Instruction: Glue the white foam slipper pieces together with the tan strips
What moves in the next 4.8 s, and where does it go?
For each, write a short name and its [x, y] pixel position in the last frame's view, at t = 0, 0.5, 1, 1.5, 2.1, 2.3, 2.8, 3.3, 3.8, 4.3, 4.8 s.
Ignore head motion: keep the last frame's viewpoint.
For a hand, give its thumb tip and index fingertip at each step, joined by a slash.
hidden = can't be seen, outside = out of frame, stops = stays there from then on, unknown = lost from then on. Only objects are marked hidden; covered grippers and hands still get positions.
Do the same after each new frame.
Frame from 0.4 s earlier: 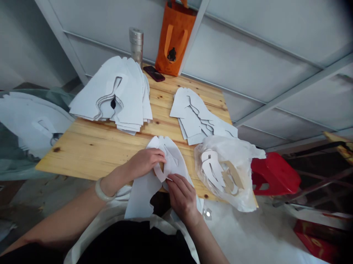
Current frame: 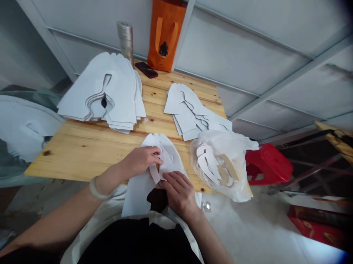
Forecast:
white U-shaped adhesive strip: [160, 166] [162, 169] [163, 170] [163, 171] [163, 172] [163, 172] [163, 172] [162, 170] [162, 170] [157, 164] [155, 164]
tan backing paper strip: hidden hidden hidden hidden hidden hidden [162, 190] [165, 197] [166, 216] hidden hidden
left hand: [155, 158]/[162, 165] [162, 167]/[162, 165] [162, 162]/[162, 164] [163, 168]/[162, 164] [163, 169]/[161, 165] [163, 172]/[162, 166] [163, 172]/[162, 166] [162, 171]/[162, 167] [162, 175]/[162, 166] [151, 163]/[155, 161] [146, 173]/[151, 168]
right hand: [170, 184]/[160, 184] [166, 189]/[163, 189] [167, 194]/[161, 194] [167, 195]/[160, 194] [166, 198]/[160, 195] [167, 199]/[160, 196] [170, 204]/[160, 198] [164, 222]/[158, 217] [161, 226]/[157, 222] [167, 209]/[161, 206] [162, 182]/[153, 179]

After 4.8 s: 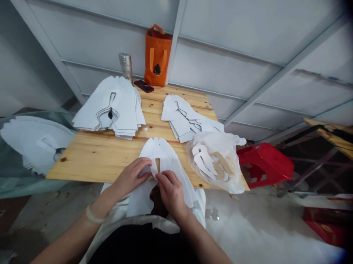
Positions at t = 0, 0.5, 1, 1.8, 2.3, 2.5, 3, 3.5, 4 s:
tan backing paper strip: hidden hidden [153, 182] [155, 183] [158, 190] [159, 190] [162, 193] [169, 206] [171, 216]
left hand: [149, 171]/[153, 167] [149, 172]/[153, 169] [150, 171]/[154, 170] [149, 172]/[154, 171] [150, 175]/[154, 173] [152, 177]/[156, 174] [149, 177]/[159, 178] [152, 182]/[154, 183] [157, 179]/[156, 171]
right hand: [163, 178]/[155, 175] [162, 181]/[155, 183] [156, 188]/[150, 185] [159, 183]/[152, 178] [162, 195]/[158, 198] [162, 194]/[160, 197] [165, 196]/[165, 202] [161, 211]/[162, 215] [165, 211]/[160, 212]

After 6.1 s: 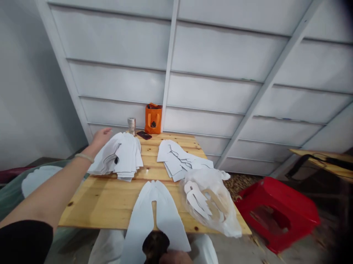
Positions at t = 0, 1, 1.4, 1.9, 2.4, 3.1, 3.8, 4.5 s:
white U-shaped adhesive strip: [195, 195] [195, 195] [195, 195] [194, 194] [195, 193] [165, 239] [165, 233] [164, 235]
left hand: [114, 131]/[114, 130] outside [182, 240]/[179, 229] [179, 245]/[182, 251] [178, 238]/[181, 240] [163, 219]/[163, 217] [161, 237]/[168, 230] [158, 241]/[167, 235]

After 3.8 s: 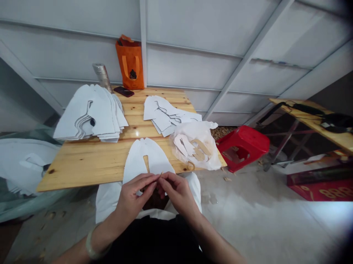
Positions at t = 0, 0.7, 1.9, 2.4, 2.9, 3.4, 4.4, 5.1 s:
white U-shaped adhesive strip: [158, 180] [157, 181] [158, 184] [156, 190] [155, 175] [158, 184] [160, 199] [163, 202]
tan backing paper strip: hidden hidden hidden [161, 181] [157, 187] [159, 185] [164, 194] [159, 189]
left hand: [154, 183]/[161, 177] [152, 186]/[160, 181] [155, 186]/[159, 184] [157, 182]/[159, 184] [150, 177]/[147, 181] [155, 185]/[153, 190] [149, 187]/[154, 191] [146, 195]/[150, 200]
right hand: [159, 178]/[157, 186] [159, 181]/[160, 189] [161, 186]/[163, 195] [160, 187]/[160, 196] [164, 185]/[165, 194] [161, 179]/[160, 186] [163, 186]/[165, 192] [163, 183]/[165, 189]

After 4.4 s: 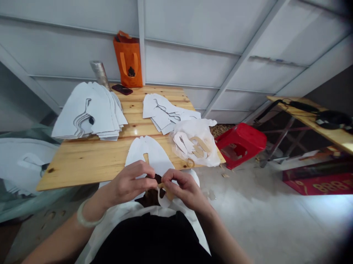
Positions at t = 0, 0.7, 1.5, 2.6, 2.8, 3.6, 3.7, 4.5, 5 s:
white U-shaped adhesive strip: [162, 195] [165, 198] [156, 188] [149, 167] [146, 158] [145, 153] stops
tan backing paper strip: [165, 190] [160, 185] [152, 178] hidden hidden hidden hidden hidden hidden
left hand: [151, 184]/[156, 187] [148, 192]/[152, 196] [141, 184]/[145, 186] [143, 170]/[136, 168] [143, 160]/[136, 159] [139, 155]/[143, 151] [140, 155]/[143, 151] [141, 156]/[144, 152] [143, 151]/[146, 152]
right hand: [164, 182]/[166, 189] [164, 179]/[167, 185] [156, 194]/[161, 185] [159, 170]/[164, 169] [155, 161]/[157, 163] [152, 155]/[150, 153] stops

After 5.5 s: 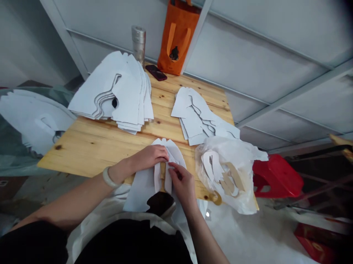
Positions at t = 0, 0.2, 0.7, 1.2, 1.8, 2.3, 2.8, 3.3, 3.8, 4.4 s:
white U-shaped adhesive strip: [165, 166] [166, 168] [167, 167] [167, 166] [166, 167] [166, 169] [166, 169] [166, 172] [166, 172] [166, 179]
left hand: [168, 159]/[169, 164] [168, 159]/[169, 164] [165, 159]/[171, 166] [167, 161]/[170, 165] [167, 161]/[170, 166] [167, 162]/[170, 165] [166, 162]/[170, 165] [169, 170]/[169, 166] [169, 173]/[169, 166] [170, 178]/[171, 181]
right hand: [171, 168]/[167, 164] [176, 171]/[170, 166] [178, 182]/[166, 174] [167, 179]/[161, 173] [167, 190]/[160, 186] [172, 205]/[161, 200] [172, 204]/[162, 199] [173, 204]/[162, 199] [172, 205]/[161, 199] [171, 209]/[160, 202]

